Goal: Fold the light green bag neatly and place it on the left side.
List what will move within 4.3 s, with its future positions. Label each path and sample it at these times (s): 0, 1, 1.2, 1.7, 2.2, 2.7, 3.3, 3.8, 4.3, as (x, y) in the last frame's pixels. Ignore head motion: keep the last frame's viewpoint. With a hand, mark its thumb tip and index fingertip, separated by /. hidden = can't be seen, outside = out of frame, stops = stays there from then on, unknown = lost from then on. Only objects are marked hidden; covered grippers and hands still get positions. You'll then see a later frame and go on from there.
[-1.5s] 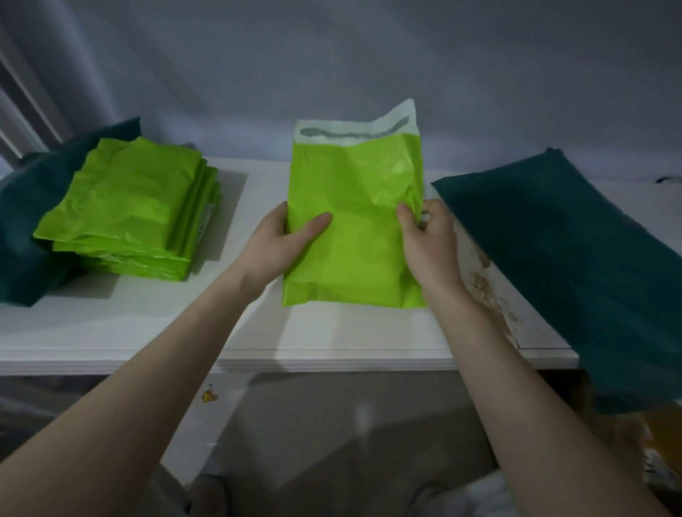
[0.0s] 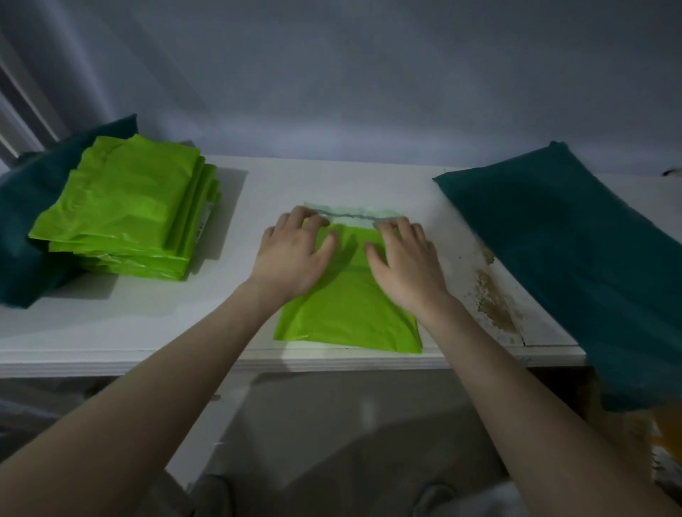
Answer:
light green plastic mailer bag: (348, 279) (350, 281) (350, 280) (349, 275) (353, 281) (349, 281) (358, 250) (358, 249) (358, 283)
left hand: (335, 230)/(327, 219) (345, 238)/(321, 204) (346, 233)/(315, 199) (308, 251)/(288, 222) (313, 257)/(292, 236) (316, 255)/(312, 239) (324, 233)/(324, 225) (303, 234)/(320, 218) (289, 224)/(320, 231)
right hand: (366, 242)/(376, 223) (360, 237)/(390, 211) (363, 234)/(390, 207) (391, 247)/(409, 224) (390, 270)/(407, 248) (388, 269)/(408, 241) (393, 252)/(391, 237) (403, 246)/(392, 229) (416, 221)/(395, 240)

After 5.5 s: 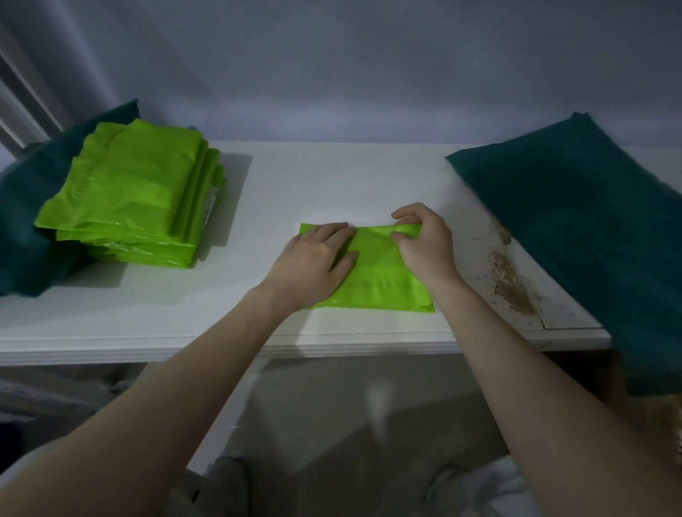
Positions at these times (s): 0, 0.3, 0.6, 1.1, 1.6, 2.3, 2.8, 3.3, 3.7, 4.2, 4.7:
light green plastic mailer bag: (368, 268) (364, 268) (360, 268) (358, 256) (359, 248) (364, 239) (363, 233) (363, 231) (364, 232) (340, 235) (272, 220)
left hand: (357, 253)/(353, 226) (353, 262)/(347, 231) (348, 265)/(349, 230) (335, 245)/(328, 211) (328, 275)/(322, 255) (326, 289)/(332, 246) (332, 281)/(324, 245) (341, 277)/(326, 261) (357, 277)/(332, 269) (336, 251)/(306, 227) (278, 242)/(274, 213)
right hand: (397, 235)/(391, 217) (387, 233)/(383, 219) (350, 252)/(354, 229) (350, 242)/(355, 217) (344, 242)/(349, 242) (337, 285)/(347, 262) (341, 284)/(338, 251) (368, 276)/(380, 249) (384, 267)/(403, 253) (382, 248)/(398, 212) (298, 266)/(305, 237)

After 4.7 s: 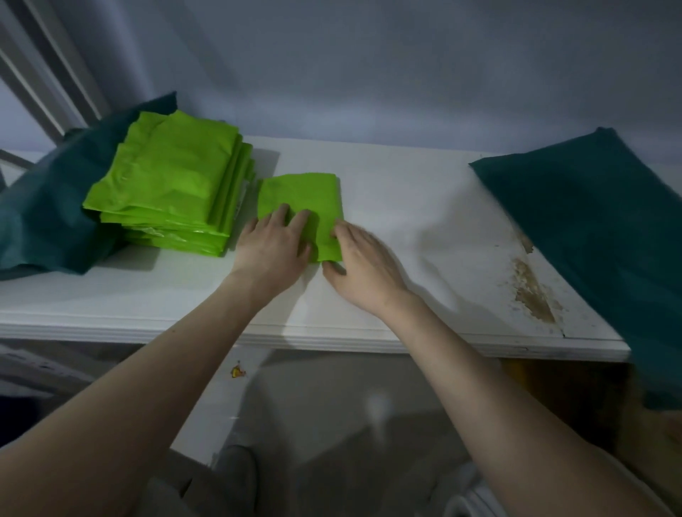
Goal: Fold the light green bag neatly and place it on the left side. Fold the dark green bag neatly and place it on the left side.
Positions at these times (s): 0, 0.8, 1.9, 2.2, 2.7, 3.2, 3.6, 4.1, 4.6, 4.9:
light green plastic mailer bag: (300, 215) (291, 215) (257, 221) stops
dark green plastic mailer bag: (616, 247) (616, 247) (616, 247) (613, 252) (584, 272) (443, 243) (379, 123) (369, 85) (420, 93) (429, 91)
left hand: (307, 237)/(304, 208) (309, 226)/(299, 196) (628, 303)/(613, 251) (615, 309)/(586, 273) (564, 251)/(536, 209) (512, 89)/outside outside unknown
right hand: (326, 262)/(333, 234) (323, 243)/(328, 213) outside (656, 311)/(670, 285) (614, 296)/(606, 261) (582, 168)/(587, 109) (614, 3)/outside outside outside outside

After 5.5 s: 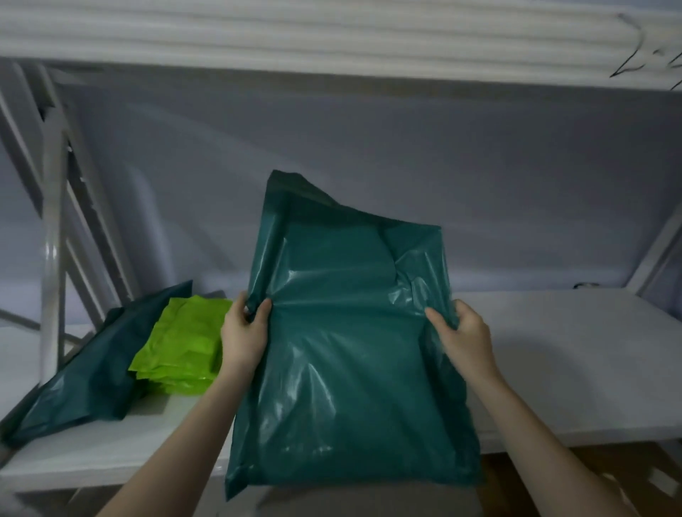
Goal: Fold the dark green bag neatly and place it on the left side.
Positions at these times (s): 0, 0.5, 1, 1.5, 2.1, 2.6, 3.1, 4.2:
dark green plastic mailer bag: (352, 341) (365, 364) (364, 374) (366, 380) (364, 380) (362, 378) (360, 379) (363, 369)
left hand: (270, 298)/(267, 296) (299, 317)/(285, 313) (340, 354)/(336, 344) (329, 320)/(319, 316) (303, 311)/(304, 298) (318, 311)/(313, 292) (346, 326)/(332, 308) (345, 375)/(338, 349)
right hand: (426, 308)/(430, 317) (430, 327)/(434, 335) (353, 362)/(357, 344) (396, 311)/(401, 299) (407, 304)/(394, 290) (388, 304)/(397, 282) (363, 329)/(372, 309) (357, 380)/(363, 352)

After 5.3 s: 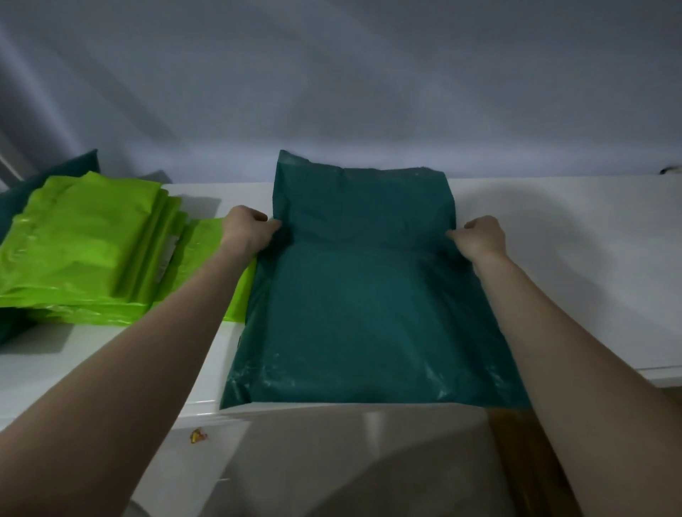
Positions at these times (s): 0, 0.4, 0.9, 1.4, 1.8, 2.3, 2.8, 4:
dark green plastic mailer bag: (364, 286) (369, 282) (374, 276) (376, 274) (378, 260) (383, 310) (399, 318) (404, 317)
left hand: (277, 222)/(275, 228) (269, 215)/(269, 217) (267, 189)/(274, 204) (273, 212)/(277, 204) (262, 209)/(271, 198) (274, 256)/(259, 243) (263, 260)/(265, 261) (357, 329)/(331, 282)
right hand: (454, 237)/(456, 243) (468, 231)/(463, 232) (484, 206)/(464, 221) (468, 232)/(465, 223) (500, 233)/(492, 215) (511, 252)/(505, 260) (514, 266)/(510, 273) (379, 328)/(381, 278)

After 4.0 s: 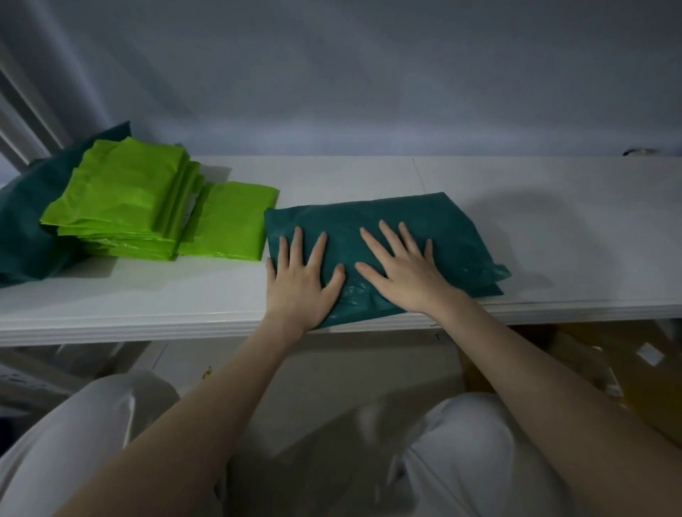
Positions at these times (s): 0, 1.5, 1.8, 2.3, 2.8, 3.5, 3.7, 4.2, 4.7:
dark green plastic mailer bag: (378, 256) (368, 225) (368, 225) (371, 225) (372, 223) (371, 224) (370, 225) (373, 223) (372, 229)
left hand: (341, 264)/(322, 228) (289, 275)/(295, 244) (312, 275)/(314, 237) (318, 272)/(311, 255) (386, 282)/(389, 242) (392, 283)/(396, 252) (393, 283)/(395, 253) (359, 196)/(352, 177) (358, 197)/(351, 179)
right hand: (358, 262)/(362, 227) (294, 277)/(299, 255) (321, 271)/(331, 250) (377, 268)/(374, 250) (387, 286)/(384, 258) (434, 274)/(435, 262) (442, 277)/(449, 270) (409, 211)/(425, 184) (362, 195)/(371, 179)

